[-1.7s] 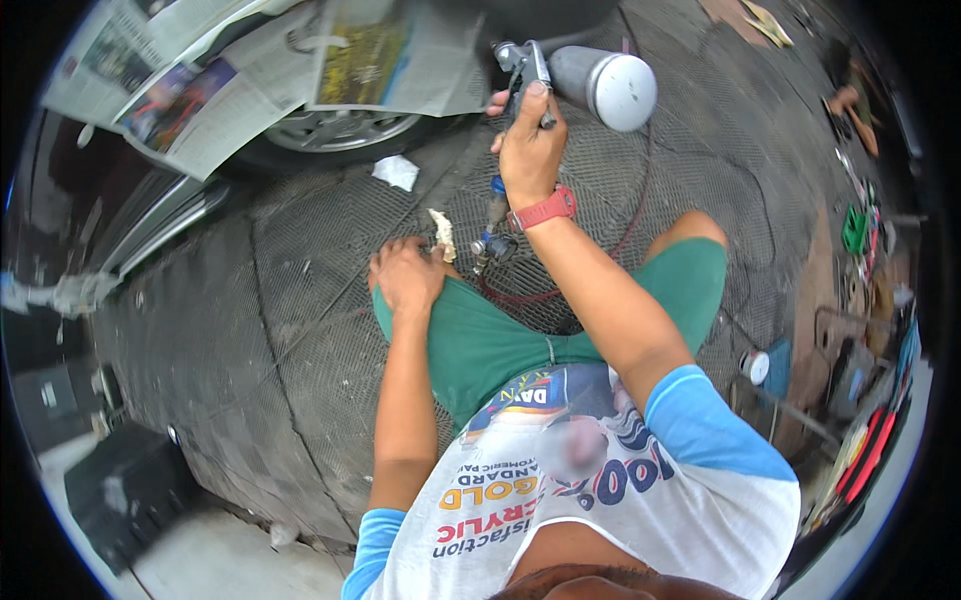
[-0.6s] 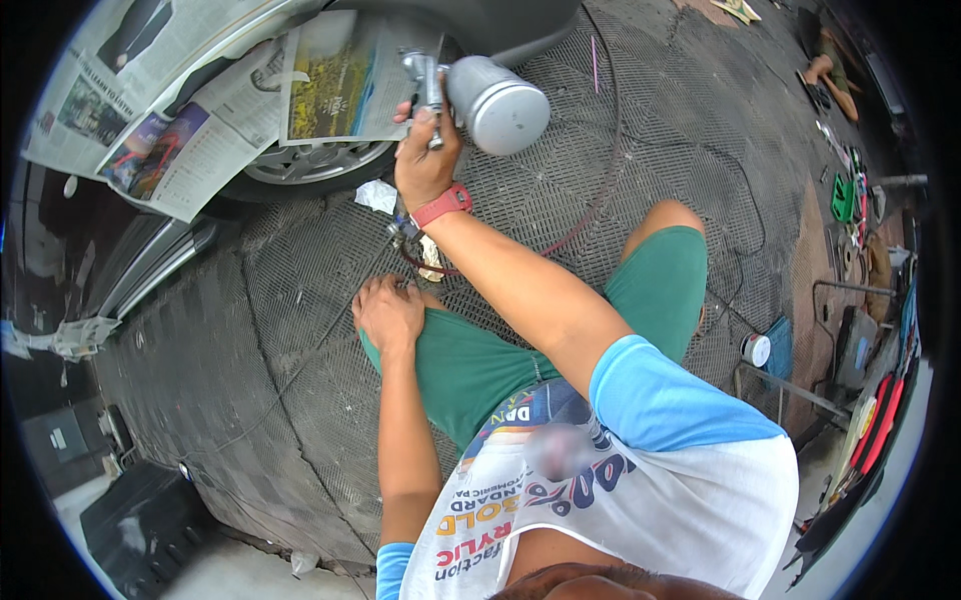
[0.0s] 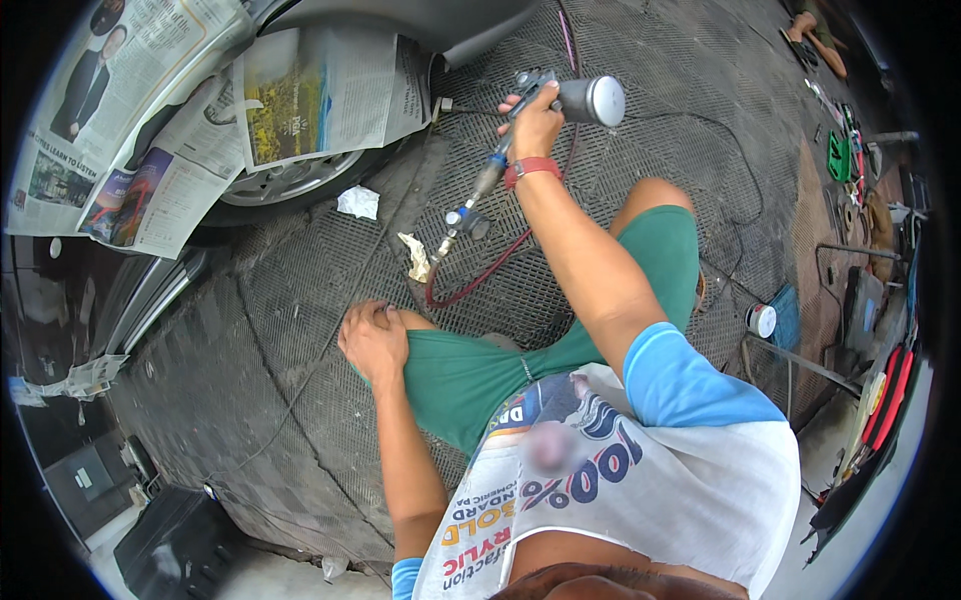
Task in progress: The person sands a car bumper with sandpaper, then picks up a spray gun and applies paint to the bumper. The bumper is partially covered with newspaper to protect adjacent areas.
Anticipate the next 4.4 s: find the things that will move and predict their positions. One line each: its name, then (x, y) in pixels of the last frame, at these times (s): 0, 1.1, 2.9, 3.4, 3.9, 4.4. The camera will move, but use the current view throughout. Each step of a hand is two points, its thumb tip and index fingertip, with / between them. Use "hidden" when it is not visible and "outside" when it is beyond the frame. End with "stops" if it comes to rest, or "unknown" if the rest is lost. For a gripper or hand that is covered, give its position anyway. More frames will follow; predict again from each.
silver paint spray gun: (553, 96) outside outside (560, 40) (600, 32) (453, 124)
red air hose: (483, 276) (548, 281) (552, 287) (548, 292) (539, 294) (496, 313)
left hand: (389, 310)/(379, 305) (411, 285)/(398, 280) (427, 283)/(412, 274) (429, 280)/(415, 271) (424, 292)/(408, 282) (456, 234)/(428, 208)
right hand: (554, 81)/(521, 89) outside outside/(629, 1) (565, 43)/(540, 65) (580, 38)/(579, 46) (434, 163)/(450, 125)

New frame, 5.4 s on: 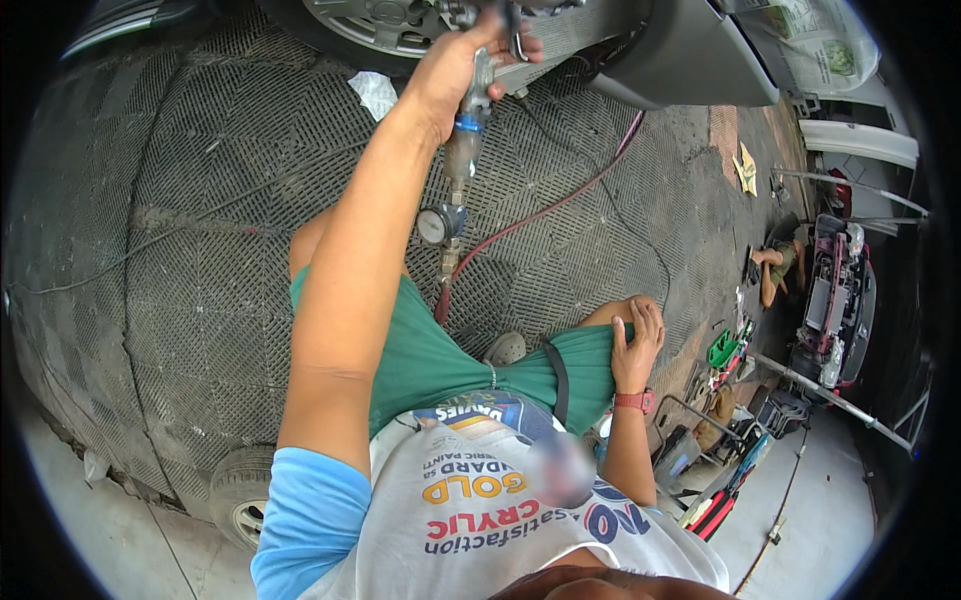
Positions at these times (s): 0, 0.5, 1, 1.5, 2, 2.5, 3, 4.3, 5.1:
silver paint spray gun: (488, 30) (497, 53) (540, 84) (634, 179) (718, 246) (678, 201) (663, 164) (776, 193) (833, 127)
red air hose: (495, 237) (532, 250) (504, 306) (587, 278) (606, 285) (499, 273) (471, 287) (603, 308) (744, 321)
left hand: (496, 7)/(529, 30) outside (541, 94)/(553, 110) (622, 175)/(618, 184) (558, 294)/(522, 310) (511, 318)/(508, 310) (489, 342)/(487, 332) (605, 301)/(594, 287) (743, 310)/(729, 299)
right hand: (617, 320)/(635, 303) (616, 320)/(633, 305) (617, 332)/(634, 317) (628, 229)/(632, 205) (727, 241)/(705, 221) (676, 205)/(654, 195) (663, 166)/(637, 156) (789, 207)/(756, 178) (844, 134)/(818, 133)

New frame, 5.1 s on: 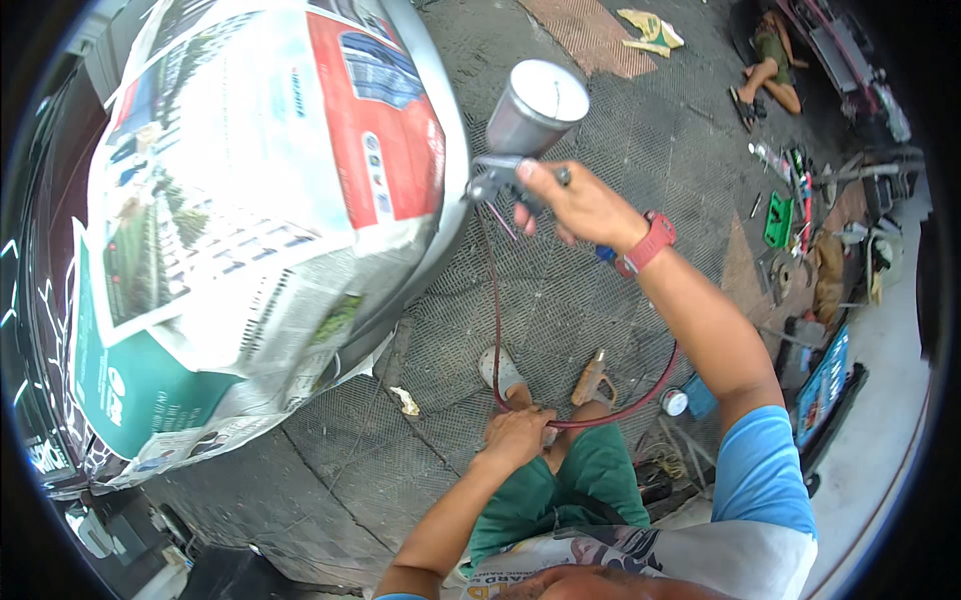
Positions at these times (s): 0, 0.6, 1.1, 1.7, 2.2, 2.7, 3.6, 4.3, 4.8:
silver paint spray gun: (514, 157) outside outside (569, 108) (509, 39) outside outside outside outside
red air hose: (578, 423) (636, 269) (651, 157) (708, 291) (704, 187) (682, 128) (616, 21) outside outside
left hand: (555, 431)/(551, 419) (622, 297)/(609, 291) (651, 180)/(642, 195) (710, 303)/(700, 311) (711, 192)/(704, 204) (697, 143)/(694, 156) (627, 34)/(629, 49) outside outside
right hand: (521, 162)/(512, 194) outside outside (589, 123)/(552, 128) (524, 46)/(514, 59) outside outside outside outside

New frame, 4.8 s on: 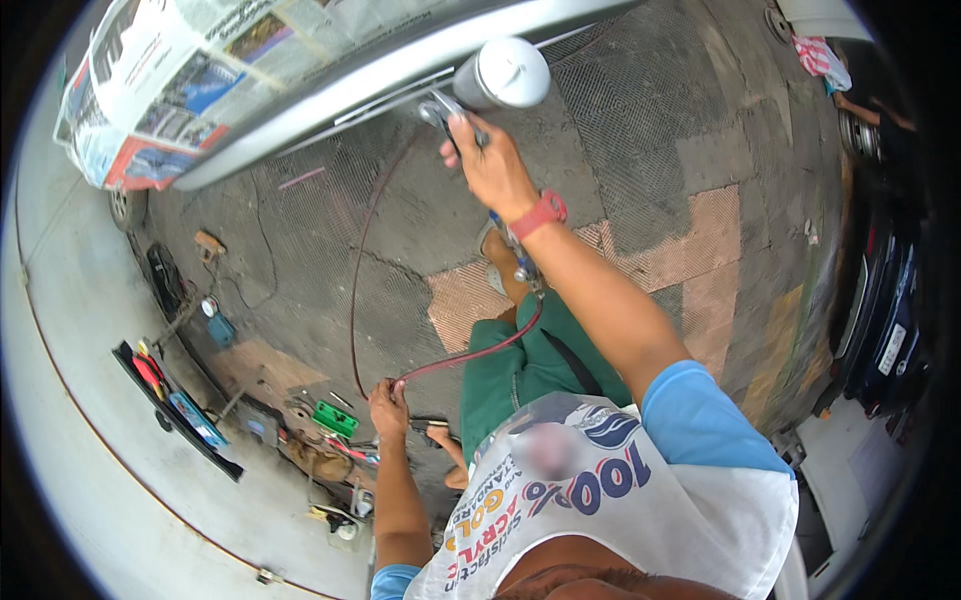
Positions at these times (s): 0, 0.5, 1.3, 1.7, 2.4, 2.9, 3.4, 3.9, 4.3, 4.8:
silver paint spray gun: (466, 102) (672, 38) (671, 13) (774, 8) (739, 15) outside hidden hidden outside outside
red air hose: (428, 367) (528, 358) (632, 356) (689, 307) (754, 300) (797, 252) (806, 180) (811, 133) (791, 83) (733, 55)
left hand: (404, 381)/(396, 382) (509, 375)/(499, 374) (616, 381)/(607, 384) (682, 334)/(672, 338) (752, 324)/(746, 331) (801, 276)/(797, 283) (814, 199)/(806, 202) (819, 153)/(813, 156) (800, 99)/(794, 101) (732, 65)/(727, 65)
right hand: (456, 115)/(450, 118) (674, 34)/(646, 52) (685, 10)/(649, 28) (774, 0)/(745, 4) (746, 19)/(722, 26) outside/(733, 1) unknown

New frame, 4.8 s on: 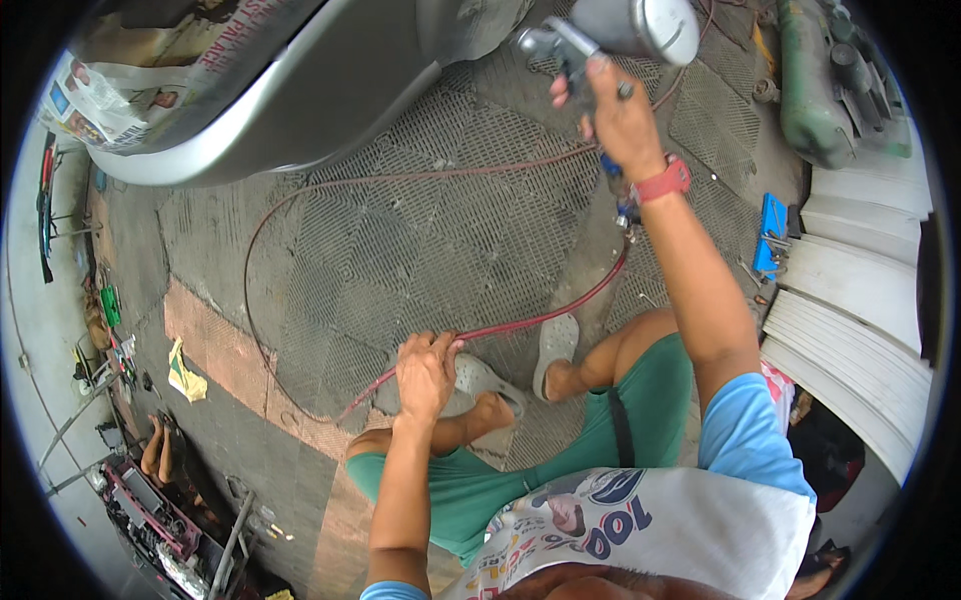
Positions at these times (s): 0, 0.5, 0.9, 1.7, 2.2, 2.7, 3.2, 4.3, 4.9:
silver paint spray gun: (583, 45) (614, 72) (540, 96) (368, 200) (541, 109) (370, 211) (561, 111) (516, 137) (390, 152)
red air hose: (488, 330) (435, 274) (394, 334) (378, 346) (386, 305) (378, 325) (388, 301) (388, 299) (398, 296)
left hand: (455, 343)/(450, 335) (398, 299)/(391, 294) (357, 344)/(351, 344) (328, 315)/(321, 324) (339, 289)/(332, 294) (331, 289)/(326, 297) (337, 282)/(337, 286) (335, 276)/(338, 283) (349, 276)/(348, 283)
right hand: (591, 54)/(558, 57) outside (538, 91)/(514, 100) (367, 217)/(365, 219) (531, 109)/(512, 113) (369, 231)/(372, 229) (550, 116)/(525, 112) (517, 150)/(482, 130) (358, 161)/(355, 152)

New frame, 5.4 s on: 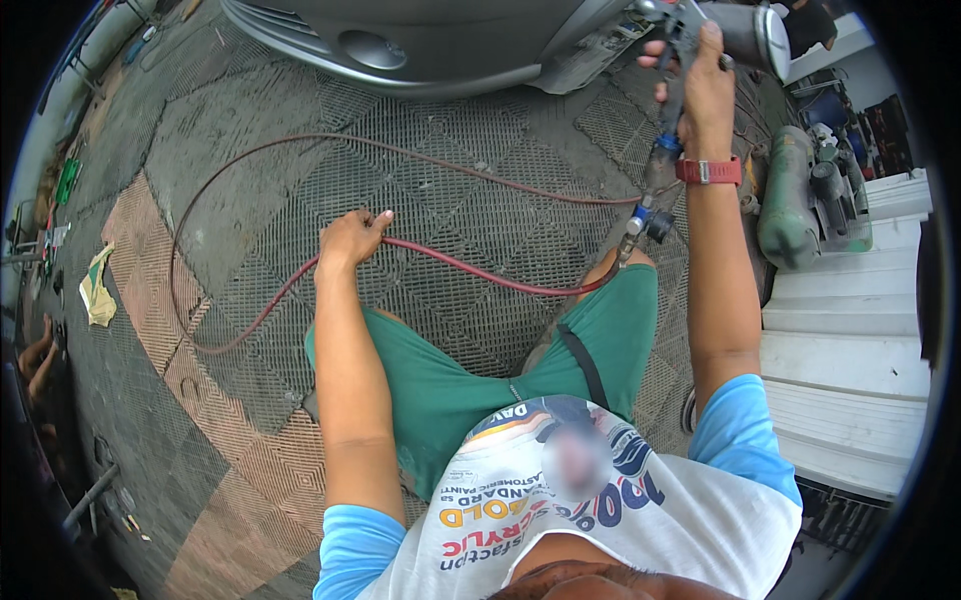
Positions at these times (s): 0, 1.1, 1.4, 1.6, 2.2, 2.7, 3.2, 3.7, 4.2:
silver paint spray gun: (698, 30) (717, 40) (666, 32) (705, 50) (736, 55) (714, 42) (727, 34) (731, 34) (681, 47)
red air hose: (423, 250) (483, 229) (490, 251) (496, 224) (581, 209) (631, 184) (583, 189) (606, 186) (583, 176)
left hand: (390, 212)/(372, 232) (455, 200)/(433, 214) (466, 225)/(440, 232) (466, 210)/(437, 222) (562, 207)/(537, 209) (623, 175)/(602, 172) (563, 180)/(545, 183) (588, 182)/(572, 185) (584, 189)/(558, 185)
right hand: (711, 24)/(665, 30) (726, 29)/(700, 39) (670, 21)/(642, 36) (722, 9)/(690, 16) (755, 21)/(723, 14) (727, 48)/(695, 42) (738, 13)/(710, 14) (742, 23)/(714, 20) (687, 63)/(672, 45)

